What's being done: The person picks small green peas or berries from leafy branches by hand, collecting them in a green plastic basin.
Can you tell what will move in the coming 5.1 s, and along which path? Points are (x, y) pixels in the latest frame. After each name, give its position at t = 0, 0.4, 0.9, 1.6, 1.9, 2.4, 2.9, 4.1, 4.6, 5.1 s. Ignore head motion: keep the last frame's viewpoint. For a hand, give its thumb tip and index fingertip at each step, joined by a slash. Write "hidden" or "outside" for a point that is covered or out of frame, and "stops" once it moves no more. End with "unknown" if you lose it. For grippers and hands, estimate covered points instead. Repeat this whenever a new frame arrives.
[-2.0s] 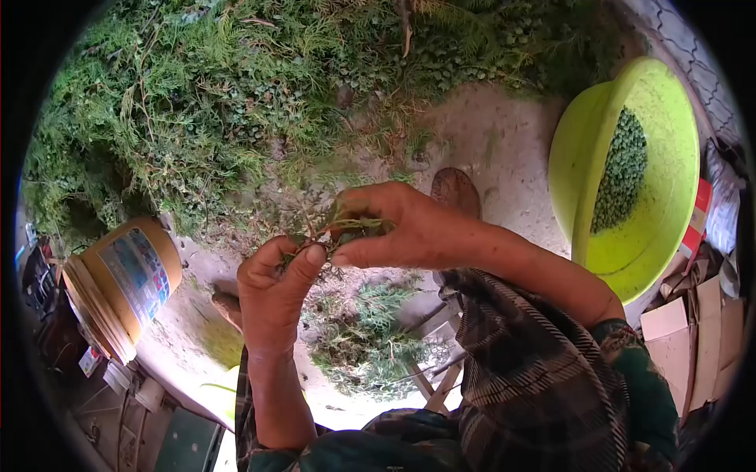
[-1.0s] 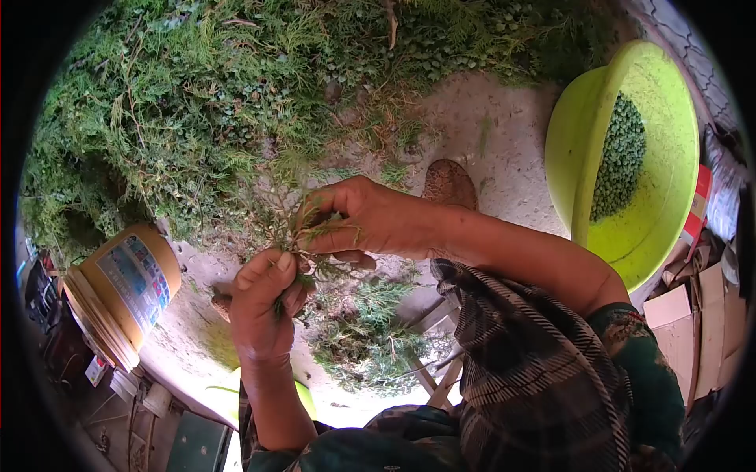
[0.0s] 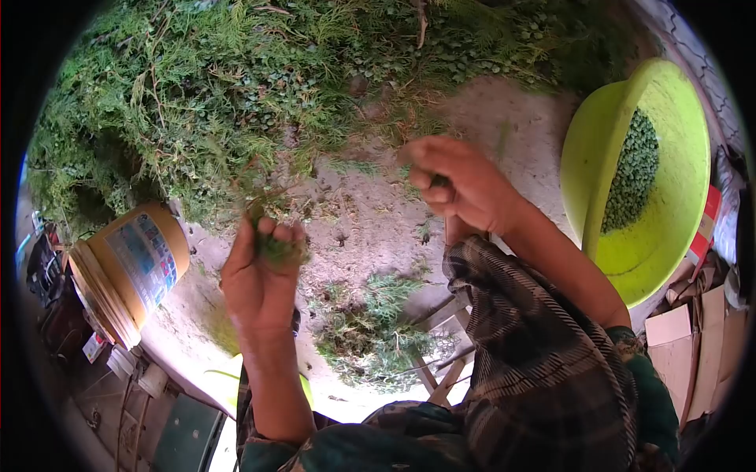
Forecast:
small cypress sprig: (269, 222) (296, 215) (308, 216) (359, 193) (341, 226) (286, 227) hidden hidden hidden hidden
handful of green berries: (438, 181) (392, 216) (373, 195) (387, 196) (393, 196) (400, 197) (387, 207) (373, 229) stops
left hand: (238, 221)/(252, 211) (265, 216)/(284, 194) (285, 219)/(294, 201) (363, 191)/(369, 199) (361, 238)/(367, 247) (295, 241)/(289, 240) (288, 253)/(286, 252) (267, 261)/(264, 259) (286, 251)/(283, 249) (239, 225)/(237, 225)
right hand: (418, 150)/(416, 163) (365, 187)/(366, 209) (352, 201)/(352, 208) (381, 182)/(377, 189) (413, 156)/(409, 158) (392, 174)/(387, 188) (372, 186)/(370, 199) (357, 212)/(361, 233) (359, 212)/(358, 229) (361, 219)/(359, 240)

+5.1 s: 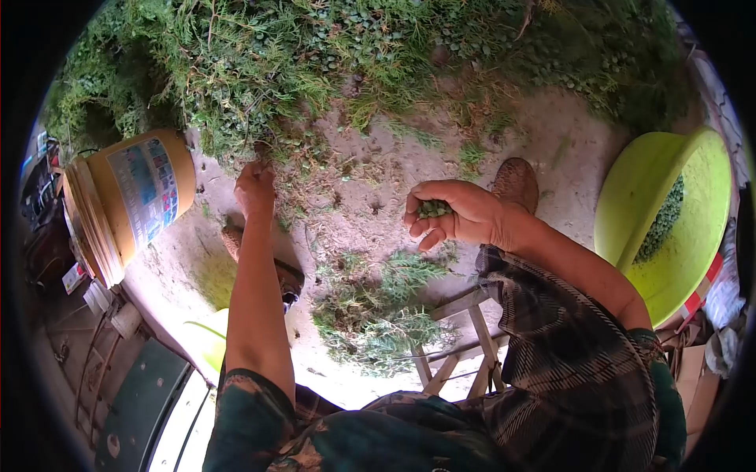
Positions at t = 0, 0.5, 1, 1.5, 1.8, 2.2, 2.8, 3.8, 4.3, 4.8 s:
handful of green berries: (432, 209) (438, 206) (437, 209) (435, 213) (438, 208) (436, 207) (446, 194) (488, 178) (474, 185) (454, 192)
left hand: (263, 168)/(261, 168) (284, 190)/(282, 185) (389, 220)/(391, 215) (354, 195)/(344, 193) (355, 186)/(346, 181) (349, 178)/(339, 174) (255, 239)/(282, 213) (314, 179)/(319, 164) (302, 172)/(298, 163) (349, 184)/(345, 172)
right hand: (420, 189)/(412, 210) (424, 181)/(419, 205) (399, 211)/(413, 227) (422, 196)/(415, 212) (427, 190)/(419, 202) (424, 190)/(417, 200) (433, 170)/(428, 190) (481, 150)/(475, 168) (464, 158)/(458, 176) (448, 165)/(436, 182)

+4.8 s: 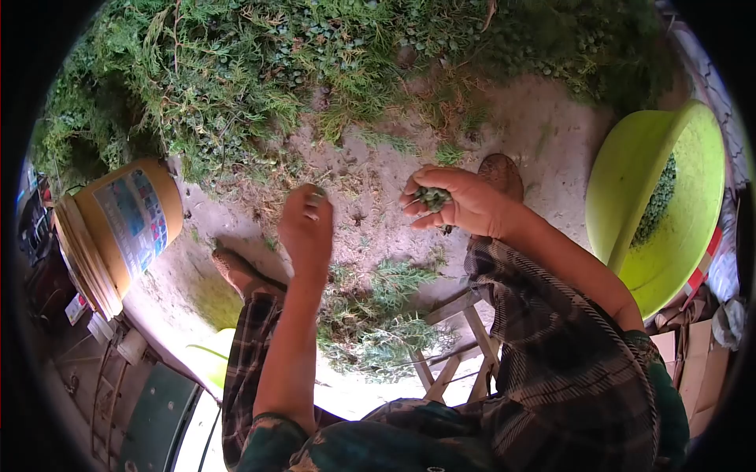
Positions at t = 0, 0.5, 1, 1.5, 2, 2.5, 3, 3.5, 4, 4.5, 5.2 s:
handful of green berries: (431, 198) (430, 204) (424, 197) (429, 201) (428, 200) (431, 199) (420, 196) (468, 197) hidden hidden hidden
left hand: (326, 199)/(320, 188) (314, 144)/(310, 134) (380, 185)/(371, 171) (274, 171)/(270, 154) (256, 181)/(259, 177) (291, 173)/(280, 166) (306, 172)/(323, 157) (291, 170)/(286, 164) (274, 177)/(272, 166) (288, 168)/(288, 160) (380, 206)/(377, 198)
right hand: (422, 170)/(411, 190) (418, 178)/(411, 200) (417, 171)/(405, 190) (419, 176)/(410, 196) (417, 175)/(409, 195) (420, 173)/(412, 193) (405, 168)/(399, 192) (467, 162)/(455, 195) (684, 190)/(687, 175) (409, 175)/(401, 177) (387, 184)/(382, 195)

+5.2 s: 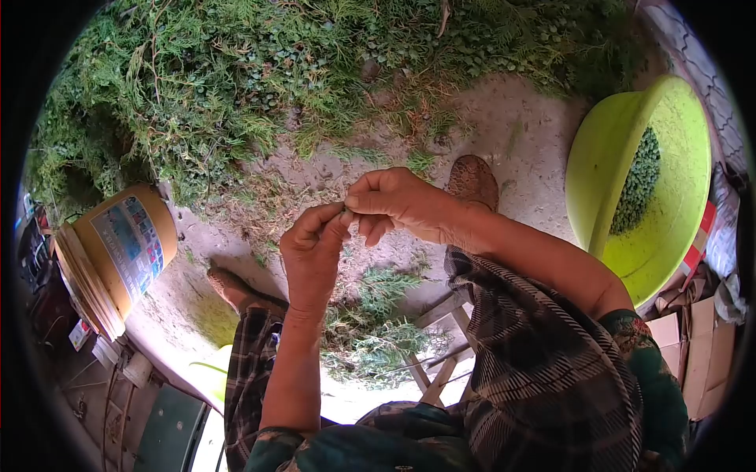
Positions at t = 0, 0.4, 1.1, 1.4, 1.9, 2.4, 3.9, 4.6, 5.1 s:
left hand: (349, 218)/(346, 210) (338, 211)/(341, 212) (238, 196)/(232, 188) (246, 210)/(244, 203) (294, 217)/(297, 200) (325, 210)/(328, 193) (241, 189)/(235, 193) (236, 199)/(237, 197) (242, 167)/(238, 163)
right hand: (352, 197)/(350, 208) (355, 206)/(353, 212) (371, 190)/(363, 207) (372, 192)/(364, 207) (350, 210)/(348, 216) (337, 237)/(338, 242) (362, 185)/(361, 208) (366, 183)/(364, 203) (369, 181)/(363, 200)

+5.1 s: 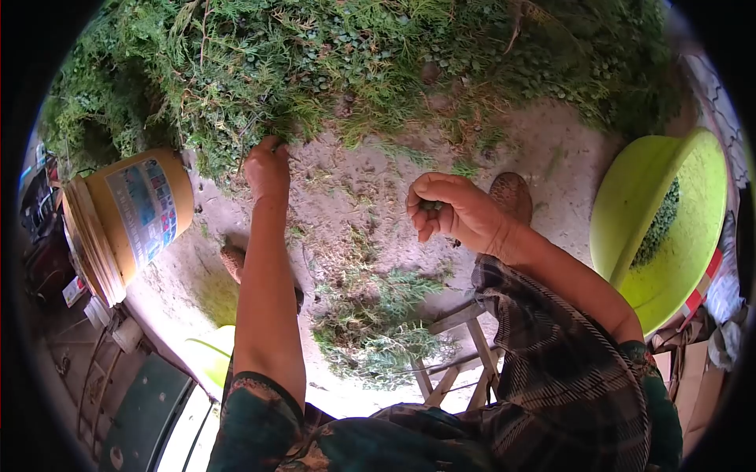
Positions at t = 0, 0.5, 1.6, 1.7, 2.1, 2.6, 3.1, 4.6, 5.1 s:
handful of green berries: (430, 206) (437, 216) (425, 217) (424, 222) (427, 230) (455, 256) hidden hidden hidden
left hand: (281, 146)/(277, 142) (310, 180)/(309, 176) (362, 216)/(358, 208) (381, 221)/(380, 213) (416, 236)/(412, 225) (427, 248)/(423, 240) (281, 209)/(284, 204) (231, 183)/(226, 182) (307, 224)/(301, 218)
right hand: (425, 183)/(415, 201) (422, 191)/(418, 211) (413, 195)/(401, 209) (409, 198)/(398, 210) (414, 205)/(402, 219) (429, 233)/(435, 256) (689, 215)/(673, 213) (408, 205)/(409, 220) (404, 204)/(395, 217)

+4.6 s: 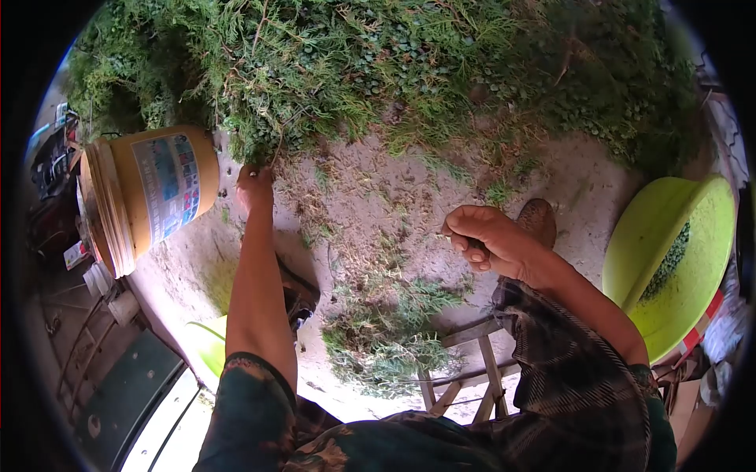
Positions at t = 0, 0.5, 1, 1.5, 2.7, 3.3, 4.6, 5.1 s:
handful of green berries: hidden hidden (455, 247) (455, 251) (465, 243) (463, 243) (464, 240) (469, 241)
left hand: (263, 171)/(257, 170) (345, 223)/(338, 216) (279, 184)/(278, 182) (308, 194)/(290, 185) (326, 176)/(322, 170) (326, 165)/(304, 144) (316, 167)/(313, 159) (315, 190)/(312, 184)
right hand: (452, 218)/(449, 233) (447, 216)/(436, 228) (444, 228)/(441, 249) (442, 227)/(432, 246) (456, 221)/(445, 237) (454, 221)/(443, 242) (456, 219)/(444, 238) (458, 216)/(453, 239)

